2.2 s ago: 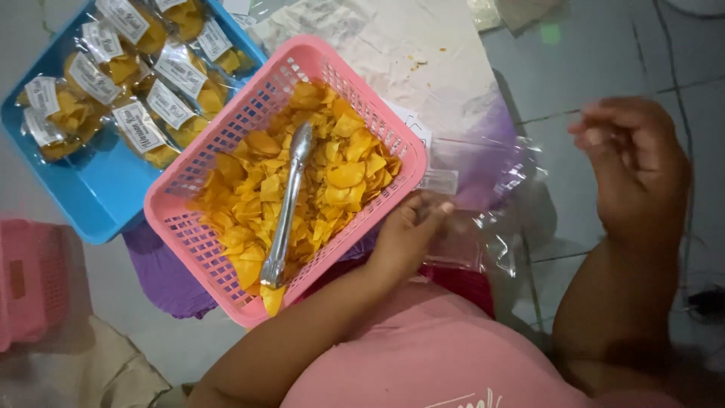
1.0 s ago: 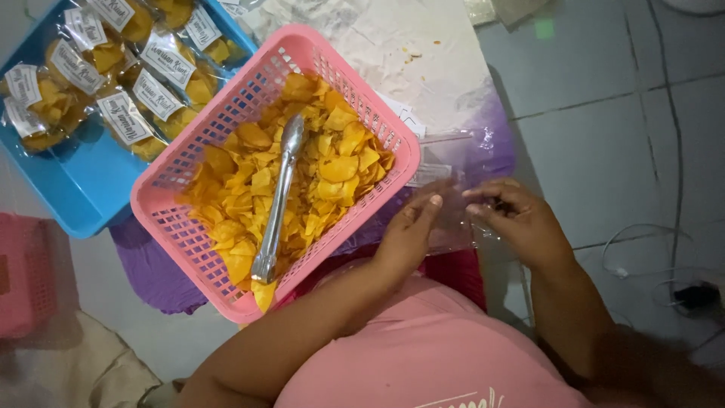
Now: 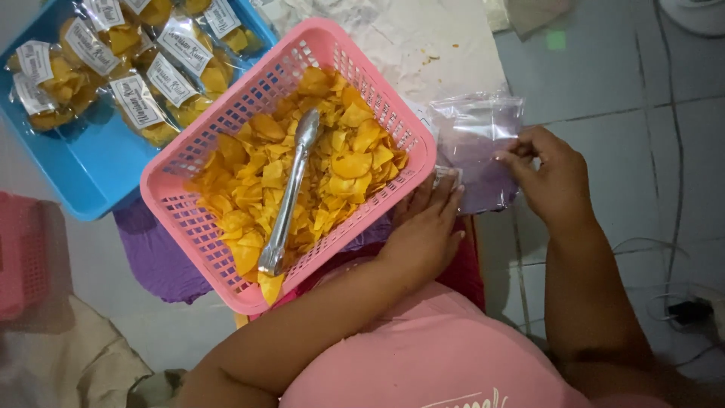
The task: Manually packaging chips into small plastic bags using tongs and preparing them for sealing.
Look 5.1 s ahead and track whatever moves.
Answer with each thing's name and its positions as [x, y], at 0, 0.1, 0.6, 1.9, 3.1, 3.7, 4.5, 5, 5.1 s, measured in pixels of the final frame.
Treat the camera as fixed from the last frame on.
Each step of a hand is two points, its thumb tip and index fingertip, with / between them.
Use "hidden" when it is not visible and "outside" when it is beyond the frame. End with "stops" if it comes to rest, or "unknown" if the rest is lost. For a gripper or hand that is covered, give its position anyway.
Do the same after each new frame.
small clear plastic bag: [476, 145] [479, 142] [580, 123] [376, 251] [346, 259] [325, 272] [282, 202] [281, 236] [280, 233]
left hand: [458, 234]/[458, 186] [457, 236]/[458, 187] [460, 238]/[460, 187] [374, 238]/[357, 238] [321, 262]/[329, 248] [311, 264]/[316, 249] [250, 253]/[187, 184] [217, 243]/[194, 196] [215, 237]/[196, 186]
right hand: [499, 163]/[511, 147] [502, 163]/[506, 149] [641, 128]/[640, 125] [393, 243]/[387, 219] [406, 247]/[378, 250] [404, 255]/[369, 266] [373, 225]/[338, 161] [343, 254]/[334, 261] [344, 254]/[329, 256]

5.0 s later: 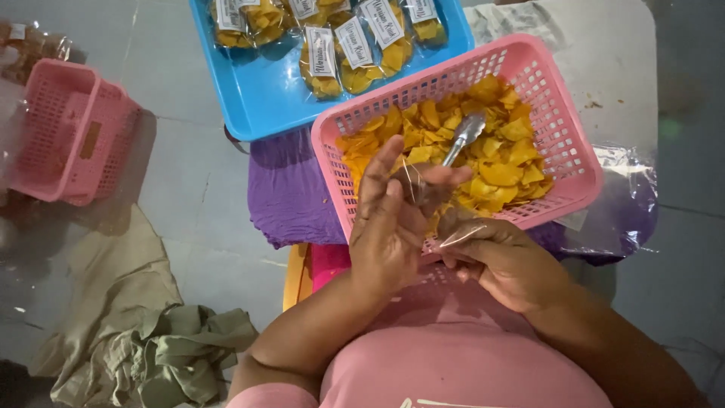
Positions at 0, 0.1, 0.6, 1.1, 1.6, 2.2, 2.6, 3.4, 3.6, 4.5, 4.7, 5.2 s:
metal tongs: [444, 168] [444, 168] [444, 168] [445, 184] [578, 203] [557, 226] [525, 208] [532, 231] [494, 233] [531, 178] [518, 159] [543, 163]
small clear plastic bag: [428, 206] [424, 204] [390, 205] [315, 191] [315, 190] [316, 186] [315, 184] [308, 184] [316, 186] [301, 185] stops
left hand: [395, 190]/[397, 143] [388, 185]/[388, 137] [366, 173]/[365, 147] [288, 162]/[293, 147] [293, 167]/[281, 138] [298, 167]/[285, 138] [299, 166]/[286, 137] [296, 165]/[283, 135] [293, 166]/[285, 138] [270, 167]/[263, 139] stops
right hand: [454, 245]/[447, 248] [456, 245]/[442, 242] [450, 258]/[422, 237] [419, 230]/[407, 215] [606, 218]/[650, 180] [611, 275]/[611, 230] [558, 228]/[558, 199] [588, 245]/[556, 216] [545, 240]/[516, 217] [572, 218]/[546, 160] [571, 193]/[532, 147] [586, 170]/[563, 151]

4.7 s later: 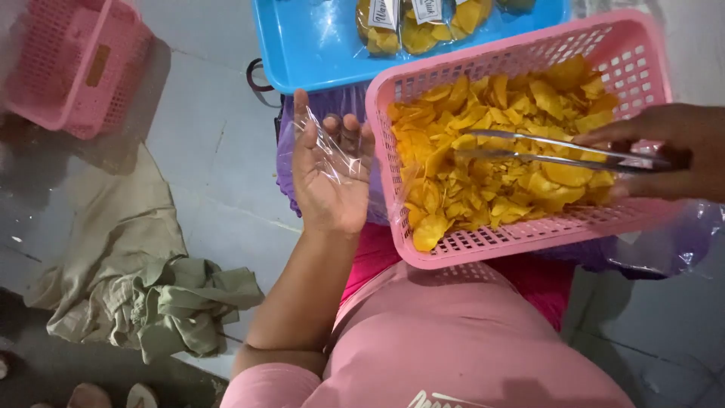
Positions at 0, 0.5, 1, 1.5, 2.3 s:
metal tongs: [572, 153] [594, 161] [608, 203] [559, 212] [501, 215]
small clear plastic bag: [338, 153] [333, 151] [347, 157] [356, 173] [385, 164]
left hand: [309, 128]/[298, 94] [308, 124]/[298, 91] [314, 143]/[283, 102] [339, 160]/[304, 113] [394, 137]/[371, 89]
right hand: [623, 198]/[586, 142] [638, 174]/[615, 150] [655, 238]/[630, 209] [606, 242]/[583, 220] [546, 252]/[524, 231]

